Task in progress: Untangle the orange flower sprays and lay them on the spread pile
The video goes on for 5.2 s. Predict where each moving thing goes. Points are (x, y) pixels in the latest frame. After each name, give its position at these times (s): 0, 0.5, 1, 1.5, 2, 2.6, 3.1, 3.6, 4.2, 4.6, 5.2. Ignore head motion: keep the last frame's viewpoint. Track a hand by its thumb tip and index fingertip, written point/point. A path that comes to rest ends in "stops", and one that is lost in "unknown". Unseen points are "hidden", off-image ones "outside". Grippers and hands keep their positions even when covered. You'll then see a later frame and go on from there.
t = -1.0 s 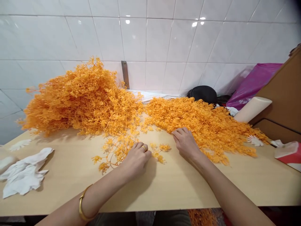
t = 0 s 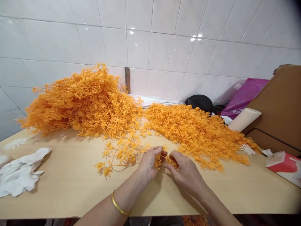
orange flower spray with long stem: (160, 159) (160, 155) (157, 144) (155, 141) (153, 141) (156, 142) (153, 139) (154, 136) (152, 137) (151, 137) (149, 135)
left hand: (163, 146)/(162, 148) (162, 143)/(160, 150) (154, 135)/(159, 136) (149, 131)/(156, 135) (149, 131)/(155, 135) (156, 135)/(158, 140) (151, 134)/(153, 137) (153, 135)/(155, 137) (151, 135)/(150, 134) (151, 135)/(151, 134) (150, 133)/(148, 134)
right hand: (168, 162)/(171, 162) (156, 142)/(158, 148) (168, 129)/(168, 126) (155, 144)/(152, 137) (154, 139)/(151, 135) (158, 134)/(160, 138) (171, 127)/(171, 126) (160, 134)/(159, 135) (155, 139)/(153, 142) (154, 138)/(154, 142) (163, 134)/(162, 137)

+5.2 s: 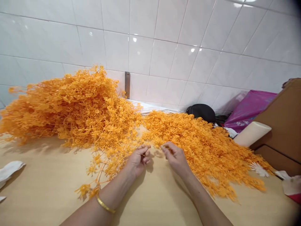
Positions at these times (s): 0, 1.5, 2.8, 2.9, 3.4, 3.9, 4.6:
orange flower spray with long stem: (147, 151) (152, 152) (151, 156) (153, 157) (155, 156) (151, 155) (153, 158)
left hand: (149, 147)/(147, 148) (154, 152)/(153, 153) (151, 148)/(148, 150) (151, 148)/(149, 151) (157, 149)/(153, 154) (149, 148)/(153, 148) (149, 152)/(151, 153)
right hand: (164, 149)/(162, 153) (159, 151)/(157, 144) (161, 147)/(158, 151) (156, 151)/(154, 155) (161, 145)/(163, 154) (166, 145)/(164, 142) (160, 156)/(159, 162)

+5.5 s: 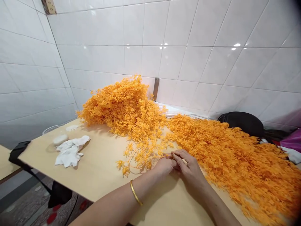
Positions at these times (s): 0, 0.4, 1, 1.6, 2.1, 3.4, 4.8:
orange flower spray with long stem: (167, 158) (159, 165) (164, 163) (164, 166) (165, 161) (163, 162) (159, 159)
right hand: (174, 157)/(169, 157) (171, 162)/(174, 171) (166, 164)/(164, 163) (165, 161)/(166, 165) (172, 154)/(172, 156) (175, 153)/(175, 150) (174, 147)/(172, 149)

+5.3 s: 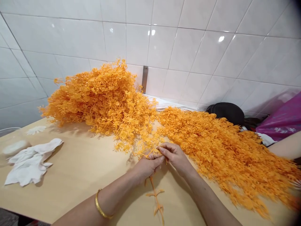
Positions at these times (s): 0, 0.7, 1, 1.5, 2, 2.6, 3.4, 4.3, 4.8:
orange flower spray with long stem: (153, 159) (156, 158) (156, 157) (155, 157) (155, 156) (153, 157) (154, 161) (152, 160) (148, 162)
left hand: (166, 156)/(163, 163) (161, 154)/(158, 156) (163, 157)/(159, 159) (160, 149)/(161, 155) (160, 148)/(158, 154) (161, 154)/(156, 156) (162, 155)/(156, 158) (159, 152)/(156, 154) (159, 154)/(157, 157)
right hand: (161, 147)/(161, 152) (171, 142)/(170, 145) (161, 149)/(164, 147) (168, 147)/(167, 145) (167, 148)/(167, 146) (165, 145)/(166, 154) (160, 161)/(165, 159) (164, 150)/(160, 149) (183, 137)/(182, 142)

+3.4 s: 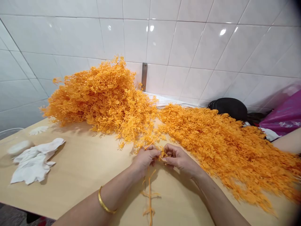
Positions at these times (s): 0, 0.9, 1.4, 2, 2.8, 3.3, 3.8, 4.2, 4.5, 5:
orange flower spray with long stem: (155, 158) (153, 157) (149, 159) (153, 158) (150, 159) (145, 159) (147, 158) (149, 156) (147, 158) (149, 155)
left hand: (163, 152)/(157, 154) (160, 149)/(157, 151) (160, 150)/(158, 153) (160, 150)/(159, 151) (153, 145)/(152, 145) (151, 144)/(148, 145) (154, 142)/(155, 149) (160, 145)/(159, 152) (159, 148)/(158, 156) (159, 146)/(161, 145)
right hand: (162, 157)/(166, 156) (165, 147)/(161, 146) (184, 133)/(183, 139) (161, 148)/(165, 155) (162, 151)/(163, 153) (187, 134)/(185, 136) (173, 145)/(169, 141) (160, 145)/(158, 148) (196, 132)/(191, 136) (169, 139)/(167, 138)

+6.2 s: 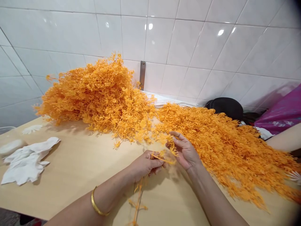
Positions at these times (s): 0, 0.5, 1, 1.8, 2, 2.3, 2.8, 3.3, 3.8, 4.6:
orange flower spray with long stem: (157, 159) (155, 157) (149, 154) (152, 157) (152, 158) (151, 157) (151, 169) (148, 173) (156, 168) (158, 162)
left hand: (167, 162)/(167, 169) (165, 159)/(166, 164) (160, 150)/(158, 154) (162, 153)/(165, 157) (165, 158)/(167, 164) (164, 155)/(164, 163) (164, 167)/(170, 172) (166, 165)/(165, 178) (162, 160)/(163, 154) (152, 144)/(151, 145)
right hand: (173, 139)/(173, 133) (168, 140)/(164, 138) (158, 149)/(158, 152) (166, 150)/(162, 145) (161, 154)/(158, 148) (166, 141)/(168, 146) (185, 135)/(183, 136) (171, 144)/(170, 148) (187, 134)/(188, 135) (176, 138)/(176, 134)

